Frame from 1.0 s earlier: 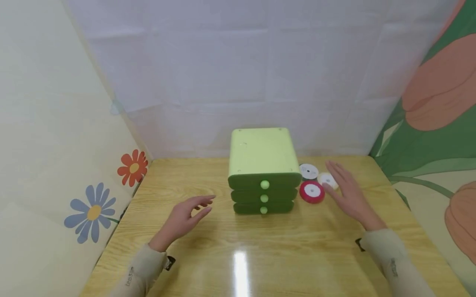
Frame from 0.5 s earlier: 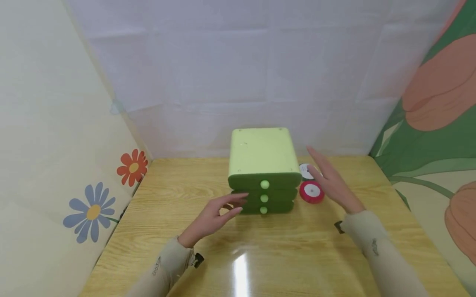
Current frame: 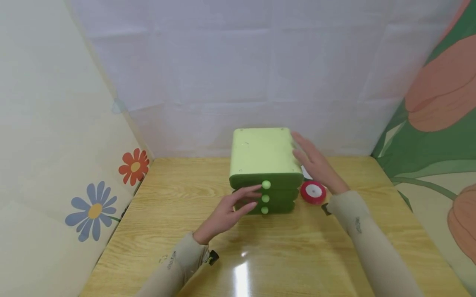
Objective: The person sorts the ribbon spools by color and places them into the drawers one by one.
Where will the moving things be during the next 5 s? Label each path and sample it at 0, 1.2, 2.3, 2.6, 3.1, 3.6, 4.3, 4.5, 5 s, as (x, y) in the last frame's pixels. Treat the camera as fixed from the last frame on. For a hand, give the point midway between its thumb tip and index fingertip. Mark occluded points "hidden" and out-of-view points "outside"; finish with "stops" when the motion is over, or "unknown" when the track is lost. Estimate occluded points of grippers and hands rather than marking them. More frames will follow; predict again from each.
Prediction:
top green drawer: (266, 181) (266, 181) (266, 181) (266, 182) (266, 185) (267, 188) (267, 191) (267, 192) (266, 195)
left hand: (250, 196) (264, 187) (264, 185) (264, 187) (264, 191) (265, 197) (265, 204) (265, 206) (265, 212)
right hand: (284, 142) (268, 143) unknown

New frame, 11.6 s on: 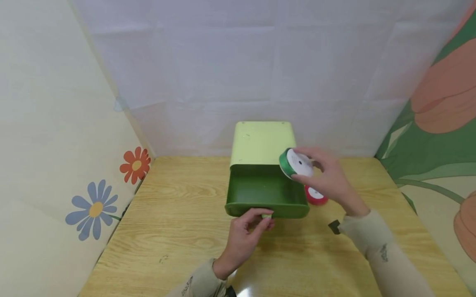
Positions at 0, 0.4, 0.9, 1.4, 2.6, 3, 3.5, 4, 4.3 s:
green ribbon spool: (296, 165) (284, 175) (278, 182) (278, 193) stops
right hand: (285, 163) (272, 175) (267, 183) (268, 183) (276, 136) (272, 138) stops

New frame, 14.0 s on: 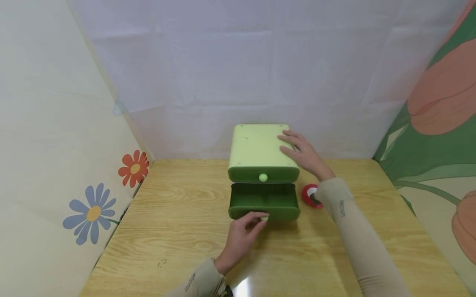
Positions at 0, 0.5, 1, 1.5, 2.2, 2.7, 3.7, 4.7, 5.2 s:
red ribbon spool: (312, 196) (312, 196) (312, 196) (312, 196) (312, 196) (312, 196) (313, 195) (311, 187) (314, 185)
left hand: (259, 220) (261, 227) (261, 234) (261, 238) stops

